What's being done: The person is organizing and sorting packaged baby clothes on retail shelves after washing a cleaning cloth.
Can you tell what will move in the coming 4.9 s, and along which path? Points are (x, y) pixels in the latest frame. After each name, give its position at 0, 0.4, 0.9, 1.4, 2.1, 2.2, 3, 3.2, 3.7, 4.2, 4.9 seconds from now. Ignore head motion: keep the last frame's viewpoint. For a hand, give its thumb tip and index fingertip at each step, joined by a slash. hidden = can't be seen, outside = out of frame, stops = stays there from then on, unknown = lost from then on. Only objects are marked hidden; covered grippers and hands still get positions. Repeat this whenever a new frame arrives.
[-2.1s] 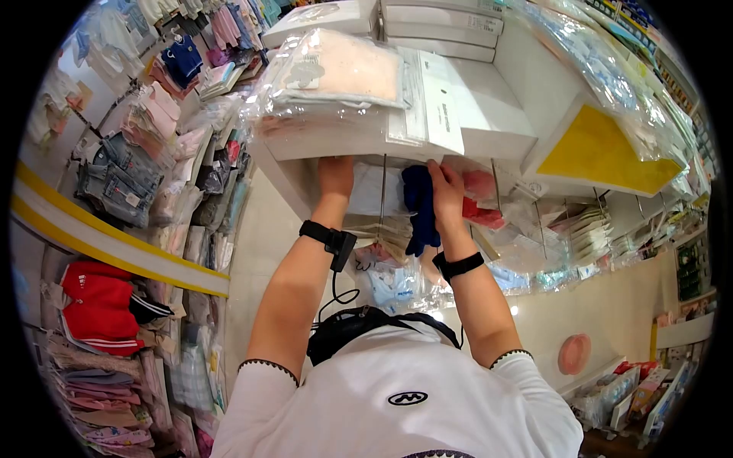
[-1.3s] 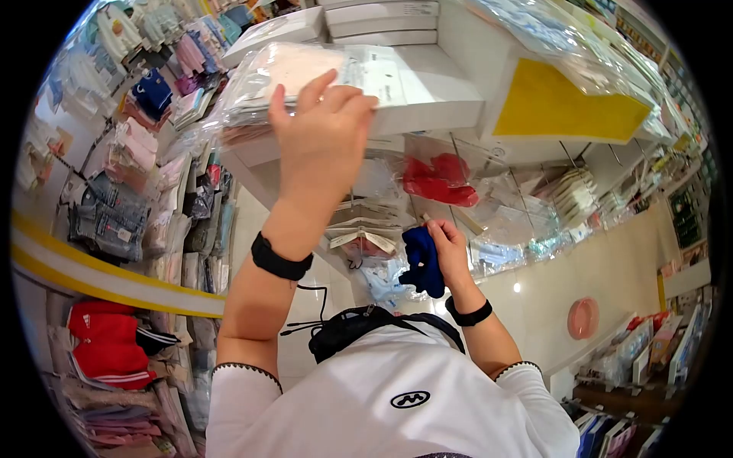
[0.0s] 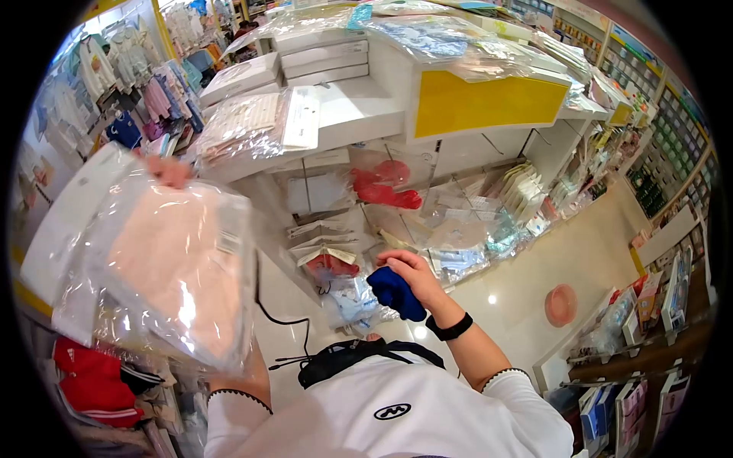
dark blue cleaning cloth: (395, 293) (382, 338) (415, 347) (446, 324) (452, 283) (420, 283) (448, 304) (443, 293) (447, 320) (434, 284) (454, 329)
packaged peach baby garment: (166, 261) (305, 309) (361, 297) (392, 282) (395, 271) (397, 263) (386, 289) (390, 287) (402, 283) (411, 321) (387, 296)
packaged cream patterned baby garment: (73, 309) (244, 272) (308, 266) (344, 259) (361, 256) (372, 260) (344, 264) (395, 332) (367, 265) (398, 285) (353, 263)
left hand: (133, 169)/(143, 160) (305, 250)/(334, 237) (326, 291)/(347, 284) (353, 264)/(373, 267) (378, 258)/(391, 257) (389, 264)/(400, 262) (363, 273)/(377, 273) (374, 270)/(388, 272) (388, 275)/(398, 271) (412, 306)/(416, 294) (375, 278)/(385, 272)
right hand: (390, 263)/(380, 259) (362, 314)/(341, 299) (399, 316)/(391, 310) (428, 297)/(424, 297) (462, 266)/(463, 251) (418, 288)/(426, 262) (459, 280)/(456, 275) (447, 285)/(449, 271) (453, 298)/(452, 289) (439, 284)/(439, 269) (409, 334)/(412, 298)

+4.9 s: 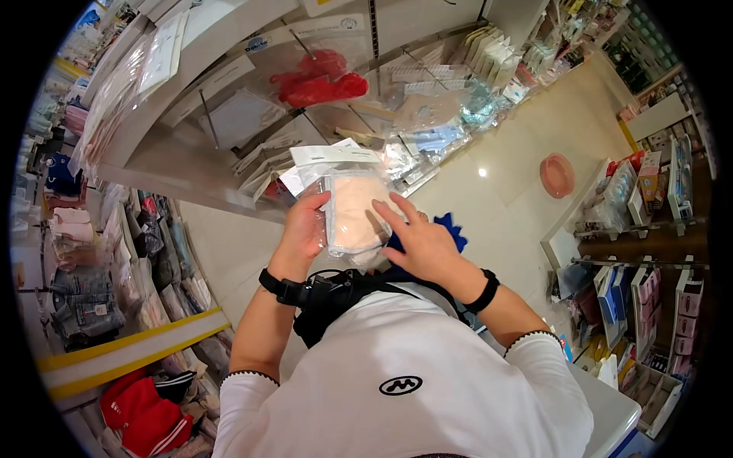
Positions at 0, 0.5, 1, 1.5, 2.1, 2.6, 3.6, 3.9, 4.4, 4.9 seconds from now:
dark blue cleaning cloth: (444, 234) (400, 259) (470, 245) (385, 251) (361, 258) (331, 209) (300, 162) (298, 155) (282, 130) (318, 155)
packaged peach baby garment: (355, 206) (376, 171) (440, 184) (344, 185) (290, 225) (284, 231) (260, 185) (260, 179) (237, 148) (241, 133)
packaged cream patterned baby garment: (298, 182) (348, 198) (337, 212) (306, 191) (307, 285) (294, 289) (210, 204) (216, 200) (237, 239) (251, 247)
left hand: (328, 192)/(341, 180) (317, 173)/(351, 170) (290, 183)/(319, 177) (301, 190)/(333, 184) (246, 240)/(267, 230) (242, 245)/(260, 237) (215, 203)/(232, 200) (218, 199)/(235, 197) (203, 230)/(226, 226) (206, 246)/(225, 236)
right hand: (390, 250)/(379, 205) (390, 230)/(383, 193) (476, 198)/(466, 196) (378, 229)/(344, 196) (334, 229)/(319, 196) (295, 169)/(291, 165) (266, 126)/(265, 125) (264, 117)/(264, 122) (250, 90)/(251, 92) (304, 122)/(306, 115)

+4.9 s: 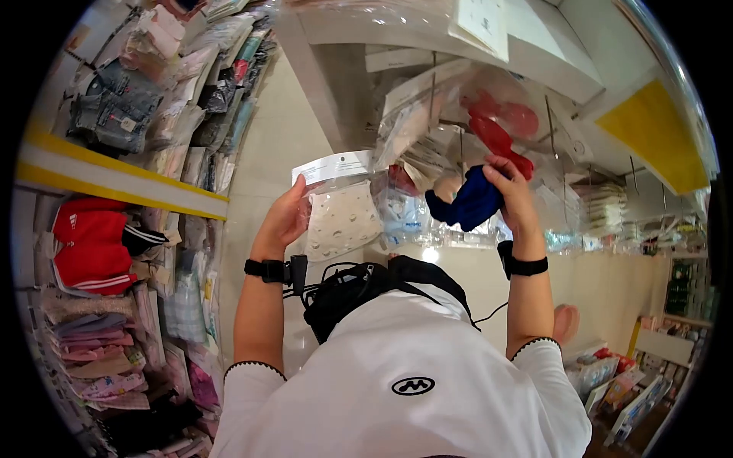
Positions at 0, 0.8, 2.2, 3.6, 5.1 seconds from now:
dark blue cleaning cloth: (470, 200) (492, 262) (541, 288) (463, 276) (492, 306)
packaged cream patterned baby garment: (341, 212) (483, 239) (540, 216) (444, 278) (524, 257)
left hand: (300, 175)/(324, 180) (465, 233)/(483, 243) (529, 238)/(504, 200) (445, 256)/(467, 251) (446, 133)/(471, 144)
right hand: (487, 169)/(486, 159) (457, 285)/(463, 262) (543, 251)/(546, 230) (482, 247)/(473, 233) (519, 284)/(520, 275)

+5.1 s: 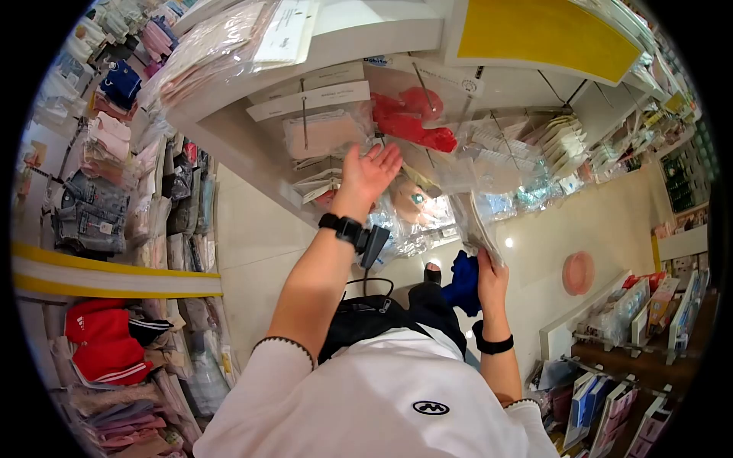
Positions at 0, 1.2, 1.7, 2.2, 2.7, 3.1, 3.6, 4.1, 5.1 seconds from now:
dark blue cleaning cloth: (463, 284) (450, 265) (435, 262) (415, 279) (414, 270) (480, 256) (426, 300) (507, 278) (536, 186)
packaged peach baby garment: (321, 128) (334, 138) (327, 140) (321, 132) stops
packaged cream patterned baby garment: (475, 223) (447, 196) (441, 181) (398, 199) (385, 197) (401, 242) (417, 244) (519, 207) (533, 129)
left hand: (352, 143)/(381, 142) (350, 185)/(320, 150) (343, 181)/(325, 153) (281, 166)/(272, 158) (277, 180)/(270, 170) (323, 193)/(341, 193) (339, 204)/(352, 197) (471, 180)/(473, 172) (514, 94)/(504, 90)
right hand: (482, 252)/(480, 243) (465, 229)/(461, 224) (460, 224)/(456, 213) (428, 230)/(418, 233) (419, 225)/(411, 229) (444, 265)/(436, 243) (445, 268)/(445, 245) (528, 242)/(522, 238) (539, 154)/(535, 160)

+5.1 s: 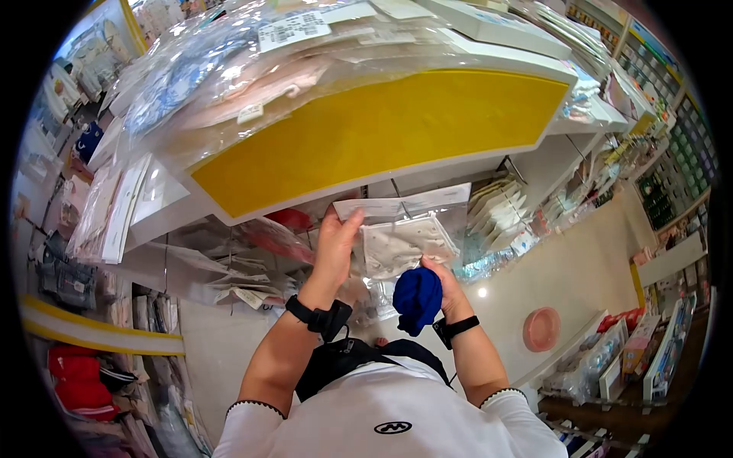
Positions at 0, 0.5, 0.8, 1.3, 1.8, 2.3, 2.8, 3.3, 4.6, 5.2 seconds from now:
dark blue cleaning cloth: (417, 298) (393, 233) (390, 268) (329, 356) (291, 386) (195, 435) (233, 418) (282, 375) (308, 384) (337, 389)
packaged pink striped baby garment: (105, 206) (105, 206) (105, 206) (106, 208) (85, 214) (157, 347) (202, 346) (211, 352) (302, 339) (275, 392)
left hand: (356, 212)/(356, 201) (313, 314)/(316, 295) (117, 299)/(107, 291) (85, 230)/(78, 236) (52, 243)/(55, 246) (168, 411)/(159, 422) (197, 406)/(196, 389) (181, 353)/(199, 339) (282, 370)/(287, 343) (234, 385)/(262, 369)
right hand: (424, 259)/(419, 266) (407, 193)/(391, 198) (397, 232)/(380, 229) (337, 327)/(326, 321) (287, 360)/(283, 349) (195, 423)/(184, 390) (223, 386)/(220, 372) (277, 336)/(270, 330) (319, 377)/(323, 355) (308, 360)/(301, 350)

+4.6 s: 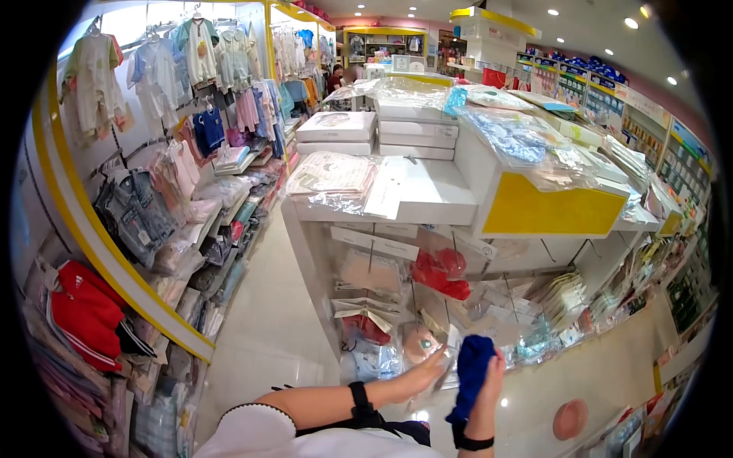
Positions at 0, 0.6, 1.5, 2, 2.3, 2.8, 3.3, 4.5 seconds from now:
dark blue cleaning cloth: (472, 372) (483, 384) (443, 358) (497, 372) (543, 386) (535, 344) (549, 370) (557, 303)
packaged pink striped baby garment: (450, 349) (440, 380) (451, 394) (444, 386) (438, 358) (504, 378) (543, 323) (525, 284)
left hand: (442, 366)/(443, 348) (437, 355)/(451, 349) (440, 372)/(430, 369) (429, 367)/(421, 362) (432, 344)/(438, 340) (515, 361)/(528, 352) (527, 321)/(534, 303) (509, 274)/(512, 268)
right hand: (492, 358)/(491, 346) (466, 358)/(456, 354) (440, 390)/(437, 379) (480, 358)/(488, 344) (558, 362)/(560, 355) (540, 332)/(545, 321) (562, 346)/(552, 355) (557, 277)/(551, 280)

